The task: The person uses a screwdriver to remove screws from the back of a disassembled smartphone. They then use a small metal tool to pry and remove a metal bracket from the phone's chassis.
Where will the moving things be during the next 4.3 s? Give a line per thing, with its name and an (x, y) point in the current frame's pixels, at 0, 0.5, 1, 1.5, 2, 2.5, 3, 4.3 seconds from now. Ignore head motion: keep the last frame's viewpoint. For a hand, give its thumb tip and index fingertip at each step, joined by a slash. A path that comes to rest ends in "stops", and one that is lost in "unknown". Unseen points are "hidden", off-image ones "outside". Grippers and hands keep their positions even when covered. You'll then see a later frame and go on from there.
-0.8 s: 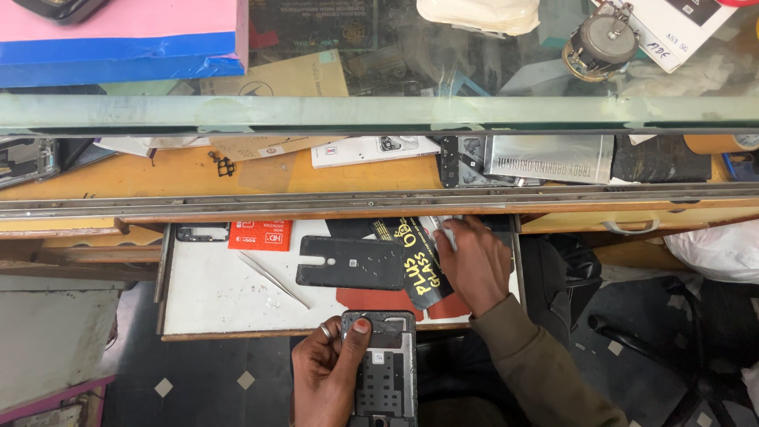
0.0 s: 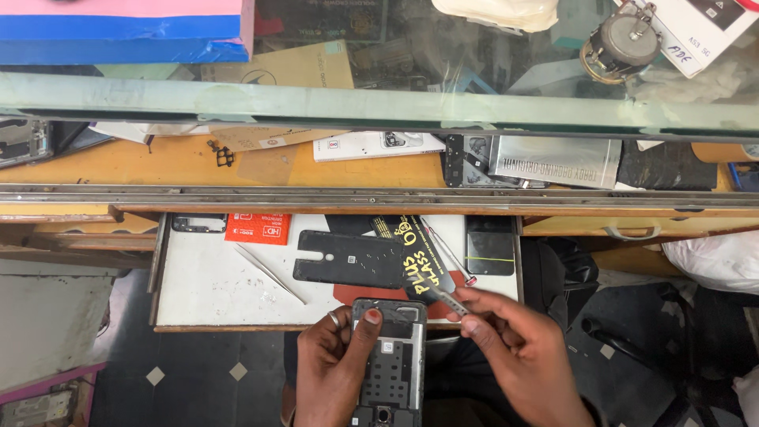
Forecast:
disassembled smartphone: (389, 365) (394, 375) (393, 373) (395, 373) (393, 370) (389, 369) (380, 373) (421, 323)
small metal tweezers: (454, 304) (419, 315) (418, 315) (419, 315) (419, 311) (417, 311) (467, 233) (462, 235)
left hand: (373, 312)/(382, 326) (381, 322)/(389, 331) (379, 321)/(385, 334) (383, 322)/(388, 334) (381, 317)/(387, 333) (378, 317)/(381, 330) (357, 307)/(375, 327) (355, 324)/(351, 307)
right hand: (466, 323)/(459, 301) (459, 319)/(445, 304) (455, 320)/(442, 302) (454, 318)/(448, 302) (451, 317)/(445, 300) (452, 316)/(444, 300) (465, 244)/(479, 240) (484, 348)/(482, 297)

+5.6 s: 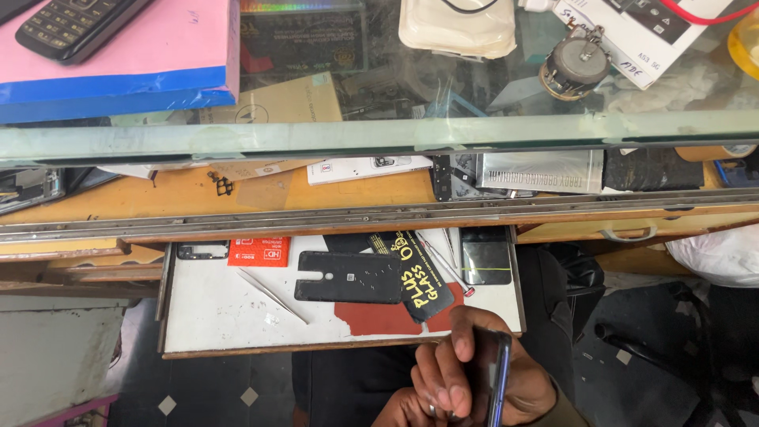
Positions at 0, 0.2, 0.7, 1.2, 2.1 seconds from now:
disassembled smartphone: (489, 385) (489, 381) (447, 375) (437, 363) (456, 378)
left hand: (369, 364)/(417, 402) (398, 385)/(438, 405) (455, 395)/(440, 376) (431, 372)/(419, 350) (438, 395)/(432, 384)
right hand: (493, 363)/(468, 353) (502, 357)/(459, 343) (479, 311)/(433, 308) (455, 345)/(440, 329) (476, 363)/(456, 334)

